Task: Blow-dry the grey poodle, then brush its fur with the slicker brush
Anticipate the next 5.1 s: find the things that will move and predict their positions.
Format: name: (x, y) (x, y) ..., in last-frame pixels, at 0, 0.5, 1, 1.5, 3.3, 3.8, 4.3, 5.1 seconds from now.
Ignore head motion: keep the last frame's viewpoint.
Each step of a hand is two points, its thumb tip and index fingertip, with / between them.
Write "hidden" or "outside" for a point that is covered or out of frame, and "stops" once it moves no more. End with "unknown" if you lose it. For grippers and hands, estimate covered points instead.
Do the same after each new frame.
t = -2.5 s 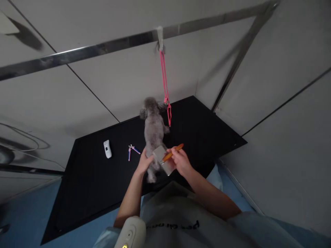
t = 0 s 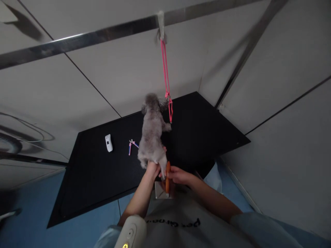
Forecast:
slicker brush with orange handle: (165, 184) (151, 165) (147, 159) (150, 151) (153, 164) (154, 162) (155, 167) (166, 179)
grey poodle: (153, 132) (143, 139) (137, 139) (134, 140) (133, 140) (132, 141) (133, 142) (130, 145)
left hand: (155, 151)/(161, 150) (136, 158)/(148, 153) (125, 165)/(140, 154) (128, 159)/(132, 153) (147, 162)/(150, 161) (147, 166)/(151, 165) (149, 166)/(152, 164) (144, 168)/(142, 164)
right hand: (168, 175)/(167, 174) (155, 153)/(156, 152) (152, 146)/(153, 147) (153, 148)/(155, 149) (154, 168)/(154, 166) (155, 168)/(154, 166) (155, 172)/(157, 170) (167, 181)/(168, 178)

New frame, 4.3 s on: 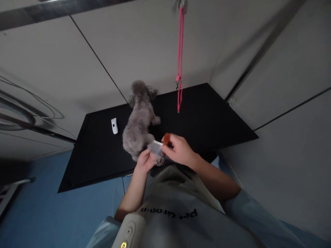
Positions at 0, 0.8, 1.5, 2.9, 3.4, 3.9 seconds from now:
slicker brush with orange handle: (161, 145) (170, 157) (169, 164) (143, 150) (138, 131) (148, 152)
grey poodle: (140, 122) (137, 125) (140, 123) (135, 118) (130, 113) (126, 112)
left hand: (154, 148)/(157, 146) (149, 148)/(147, 144) (154, 151)/(158, 153) (132, 135)/(133, 134) (123, 130)/(131, 129) (111, 132)/(123, 128)
right hand: (161, 150)/(163, 148) (172, 159)/(173, 157) (176, 154)/(177, 154) (150, 154)/(148, 156) (144, 142)/(144, 143) (153, 152)/(155, 149)

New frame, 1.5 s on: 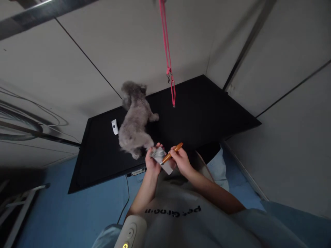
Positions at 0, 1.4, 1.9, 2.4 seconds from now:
slicker brush with orange handle: (167, 158) (141, 147) (136, 129) (147, 148)
grey poodle: (136, 121) (132, 117) (126, 113) (122, 111)
left hand: (152, 147)/(156, 148) (130, 133)/(132, 133) (120, 129)/(129, 128) (108, 131)/(120, 127)
right hand: (174, 148)/(175, 148) (148, 150)/(146, 152) (142, 139)/(142, 140) (152, 148)/(153, 145)

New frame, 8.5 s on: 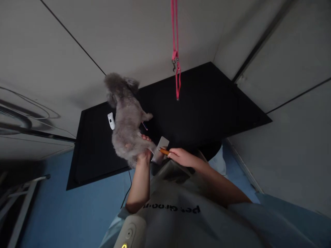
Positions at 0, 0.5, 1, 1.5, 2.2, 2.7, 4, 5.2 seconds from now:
slicker brush with orange handle: (162, 150) (173, 143) (165, 124) (158, 147) (176, 154) (174, 164) (183, 157) (178, 164)
grey poodle: (127, 121) (135, 123) (138, 115) (148, 114) (156, 110) (157, 110) (165, 113) (170, 113)
left hand: (130, 137)/(141, 139) (148, 153)/(150, 152) (137, 128)/(153, 131) (151, 125)/(160, 127) (168, 137)/(169, 140) (167, 138)/(172, 143) (165, 138)/(172, 139) (172, 141)/(173, 143)
right hand: (172, 156)/(175, 162) (165, 145)/(170, 152) (161, 133)/(162, 137) (163, 155)/(162, 162) (176, 163)/(175, 167) (176, 165)/(174, 169) (185, 170)/(181, 176) (180, 170)/(176, 176)

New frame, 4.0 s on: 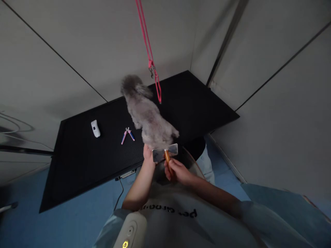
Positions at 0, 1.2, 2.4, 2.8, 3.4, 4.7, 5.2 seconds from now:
slicker brush with orange handle: (166, 154) (162, 161) (165, 142) (167, 143) (169, 136) (166, 157) (170, 157)
grey poodle: (147, 116) (151, 115) hidden (156, 110) (153, 107) (149, 102) (148, 101)
right hand: (168, 166)/(166, 173) (163, 167)/(161, 173) (158, 148)/(159, 151) (157, 147)/(160, 150) (159, 141)/(162, 144) (163, 155)/(162, 160) (165, 155)/(164, 160)

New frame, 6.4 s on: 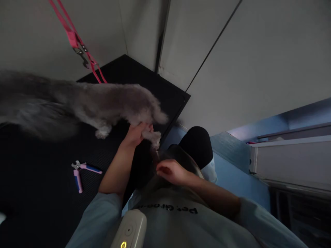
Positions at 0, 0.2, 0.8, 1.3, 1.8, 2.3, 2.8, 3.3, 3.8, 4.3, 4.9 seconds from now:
slicker brush with orange handle: (156, 158) (160, 142) (158, 150) (153, 155) (167, 148) (163, 157) (174, 161) (183, 157) (178, 150) (176, 144) (176, 144)
grey poodle: (93, 103) (89, 103) (89, 106) (84, 105) (89, 101) (90, 104) (114, 109) (124, 114) (125, 112) (126, 115) (128, 116)
left hand: (149, 120)/(146, 121) (149, 120)/(147, 121) (153, 122)/(151, 124) (153, 121)/(150, 122) (147, 119)/(147, 120) (143, 116)/(145, 122) (140, 133)/(148, 134) (141, 137)/(143, 144) (135, 144)/(151, 147) (152, 138)/(153, 143) (154, 144)/(152, 142)
right hand: (159, 173)/(157, 171) (164, 152)/(162, 150) (159, 155)/(158, 151) (157, 157)/(155, 152) (167, 157)/(166, 151) (170, 155)/(169, 149) (182, 153)/(179, 148) (192, 145)/(188, 141) (184, 143)/(180, 142) (179, 138)/(176, 140) (177, 137)/(175, 138)

